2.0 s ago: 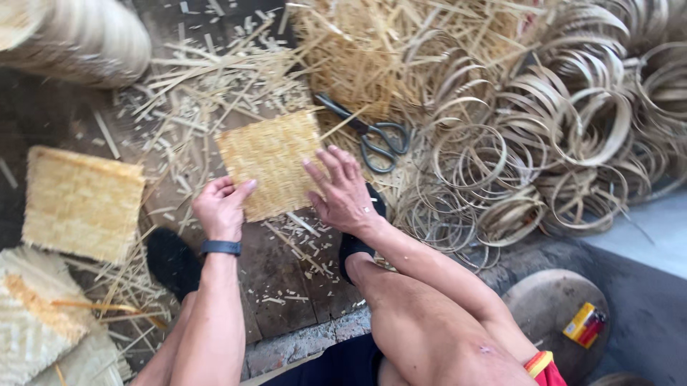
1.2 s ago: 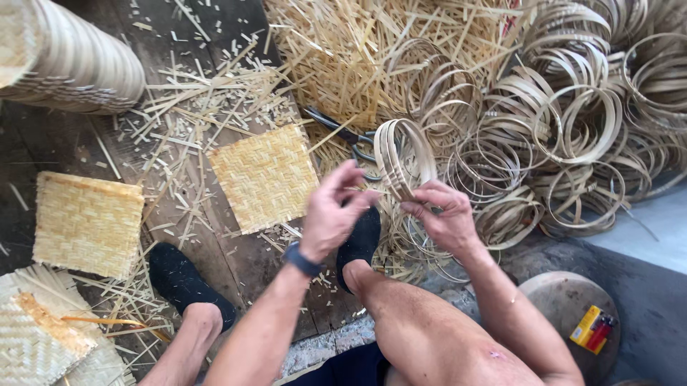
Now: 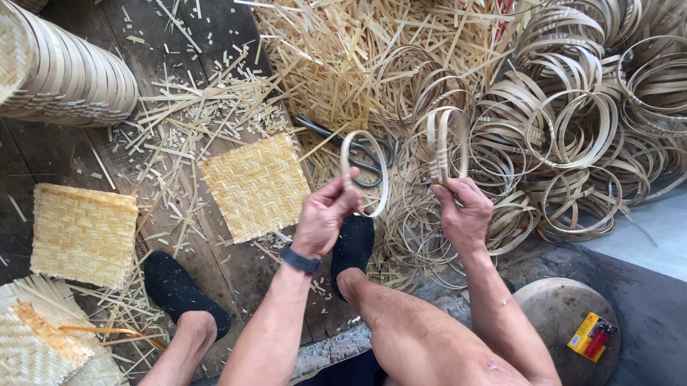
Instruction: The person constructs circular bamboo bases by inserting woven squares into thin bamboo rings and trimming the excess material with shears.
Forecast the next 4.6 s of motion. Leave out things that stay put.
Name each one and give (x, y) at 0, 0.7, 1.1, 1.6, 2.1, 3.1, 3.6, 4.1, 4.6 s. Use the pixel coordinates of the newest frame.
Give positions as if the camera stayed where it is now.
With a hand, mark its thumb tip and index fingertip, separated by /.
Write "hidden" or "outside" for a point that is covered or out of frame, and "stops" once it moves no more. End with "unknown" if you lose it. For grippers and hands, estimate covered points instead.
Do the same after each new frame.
thin bamboo ring: (365, 174) (351, 250) (325, 260) (325, 243) (298, 219) (294, 235) (260, 222) (255, 195) (257, 193)
bunch of bamboo rings: (449, 146) (427, 239) stops
left hand: (353, 193)/(357, 173) (321, 218)/(327, 216) (275, 190)/(289, 234) (271, 190)/(290, 221) (250, 183)/(255, 205) (244, 203)/(253, 222) (209, 215)/(211, 215) (225, 206)/(214, 191) (227, 201)/(218, 198)
right hand: (433, 189)/(436, 181) (336, 221)/(336, 210) (305, 236)/(293, 222) (296, 219)/(299, 203) (335, 176)/(322, 198) (315, 207)/(311, 212) (292, 204)/(293, 197) (281, 182)/(284, 173) (283, 177)/(287, 171)

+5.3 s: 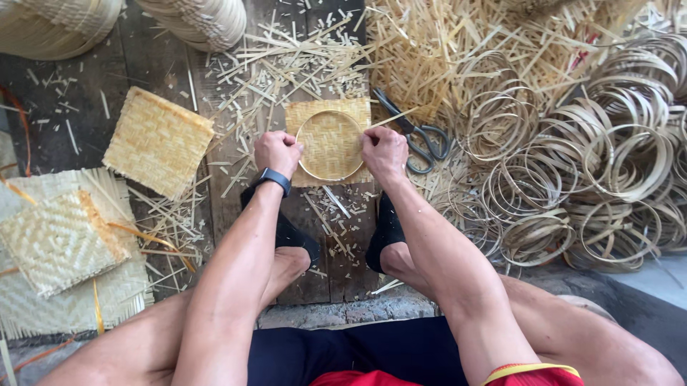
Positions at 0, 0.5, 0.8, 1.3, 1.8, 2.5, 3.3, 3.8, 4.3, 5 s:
thin bamboo ring: (330, 145) (402, 135) (449, 174) (530, 253) outside outside stops
bunch of bamboo rings: (469, 234) (469, 234) (469, 234) (469, 234) (469, 234) (469, 234) (502, 231) (587, 162) (547, 161) (547, 161)
small bunch of bamboo rings: hidden hidden hidden hidden hidden hidden hidden (459, 251) (459, 251) (490, 229)
left hand: (300, 145)/(294, 143) (387, 161)/(392, 154) (389, 164)/(395, 165) (412, 179)/(415, 162) (380, 167)/(383, 163) (366, 167)/(367, 163) (366, 174)/(368, 171) (370, 171)/(371, 168) (365, 175)/(366, 172) (377, 182)/(378, 178)
right hand: (363, 136)/(365, 135) (437, 111)/(446, 118) (485, 123)/(484, 128) (552, 239)/(555, 232) (613, 378)/(626, 381) (452, 267)/(464, 240) (488, 270)/(489, 263) (534, 193)/(557, 189) (432, 259)/(457, 243) (485, 262)/(493, 244)

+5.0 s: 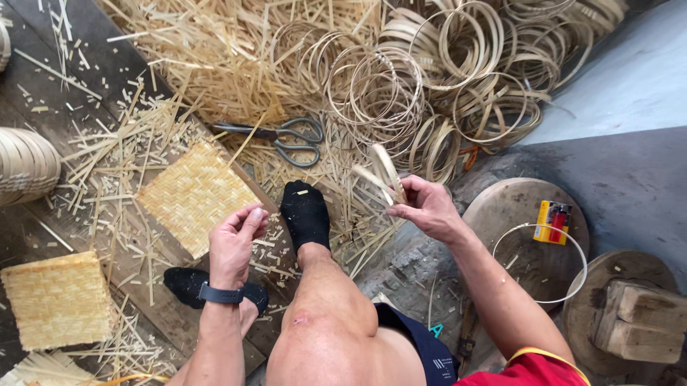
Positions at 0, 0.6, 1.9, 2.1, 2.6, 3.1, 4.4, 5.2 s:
thin bamboo ring: (388, 174) (371, 158) (461, 184) (378, 191) (259, 228) (252, 232) (197, 220) (198, 206)
small bunch of bamboo rings: (376, 180) (352, 151) (378, 94) (378, 94) (378, 94) (378, 94) hidden hidden
left hand: (257, 211)/(260, 205) (362, 179)/(365, 177) (406, 113)/(400, 111) (369, 160)/(370, 153) (171, 158)/(215, 209) (171, 187)/(207, 208) (136, 214)/(150, 233) (160, 223)/(157, 224)
right hand: (389, 211)/(389, 190) (369, 191)/(365, 183) (458, 164)/(451, 154) (401, 159)/(391, 145) (227, 200)/(219, 192) (203, 209)/(195, 194) (208, 157)/(230, 187) (221, 178)/(223, 171)

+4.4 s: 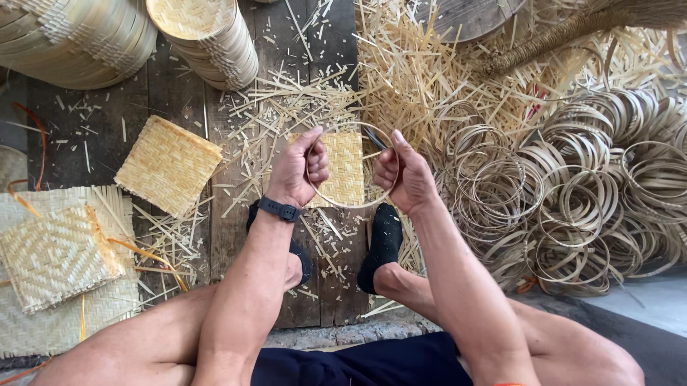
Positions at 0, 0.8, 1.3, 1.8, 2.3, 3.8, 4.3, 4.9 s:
woven bamboo square: (335, 168) (335, 168) (335, 168) (335, 168) (335, 168) (337, 154) (335, 156) (331, 161)
thin bamboo ring: (351, 165) (328, 156) (325, 164) (325, 162) (327, 164) (332, 162) (333, 161) (330, 167)
left hand: (316, 130)/(313, 149) (295, 147)/(290, 146) (295, 165)/(288, 158) (296, 165)/(290, 159) (298, 166)/(291, 162) (326, 127)/(327, 130) (332, 130)/(326, 134) (330, 128)/(312, 124)
right hand: (399, 131)/(394, 161) (361, 150)/(363, 146) (355, 157)/(359, 150) (355, 150)/(359, 147) (355, 151)/(360, 149) (326, 188)/(327, 200) (356, 137)/(364, 144) (327, 116)/(327, 128)

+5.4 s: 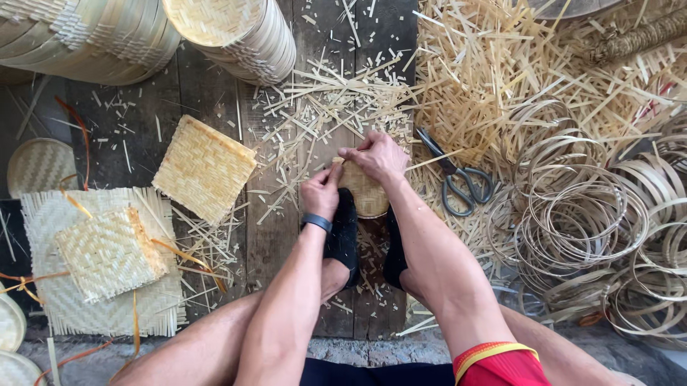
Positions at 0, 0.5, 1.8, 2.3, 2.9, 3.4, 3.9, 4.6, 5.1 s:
woven bamboo square: (363, 187) (366, 186) (381, 182) (382, 180) (382, 184) stops
thin bamboo ring: (363, 188) (365, 186) (380, 186) (382, 181) (384, 184) stops
dark metal shears: (449, 168) (449, 168) (469, 191) (434, 188) (439, 181) (430, 175) stops
left hand: (339, 169)/(335, 171) (342, 178)/(340, 172) (395, 204)/(389, 165) (401, 196)/(375, 162) (398, 203)/(390, 162) (402, 200)/(386, 167) (400, 204)/(399, 179) (398, 216)/(386, 175) (393, 209)/(391, 176)
right hand: (339, 154)/(363, 155) (433, 151)/(444, 149) (456, 201)/(478, 205) (439, 204)/(461, 196) (451, 189)/(473, 176) (441, 188)/(465, 173) (444, 189)/(464, 172) (461, 186)/(473, 175) (462, 192)/(470, 171)

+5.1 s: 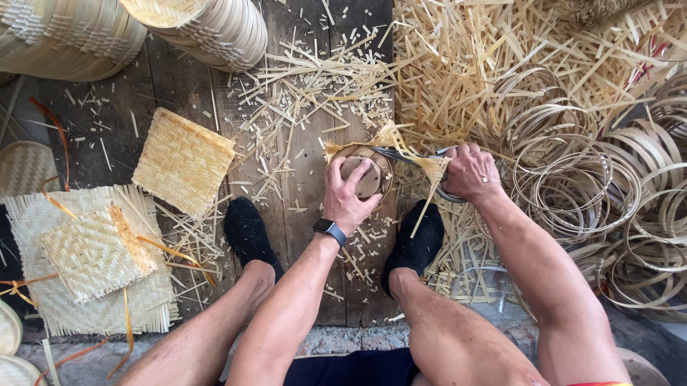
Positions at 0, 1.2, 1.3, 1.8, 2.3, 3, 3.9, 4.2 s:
woven bamboo square: (361, 174) (355, 172) (356, 172) (357, 175) (359, 174) (369, 193) stops
thin bamboo ring: (361, 174) (355, 172) (356, 172) (357, 175) (359, 174) (369, 191) (365, 194) (364, 195)
dark metal shears: (414, 160) (404, 158) (410, 160) (415, 161) (420, 152) (430, 143) stops
round wooden mold block: (362, 176) (358, 174) (357, 174) (359, 177) (361, 178) (366, 196) stops
left hand: (373, 196)/(367, 162) (369, 192)/(370, 159) (370, 194)/(371, 162) (362, 200)/(377, 179) (363, 200)/(377, 183) (374, 157)/(368, 153) (345, 178)/(341, 168) (346, 175)/(340, 168)
right hand: (447, 174)/(456, 151) (430, 176)/(442, 153) (435, 184)/(449, 155) (443, 166)/(452, 157) (444, 161)/(455, 162) (398, 172)/(401, 176) (394, 183)/(396, 183) (392, 182)/(397, 185)

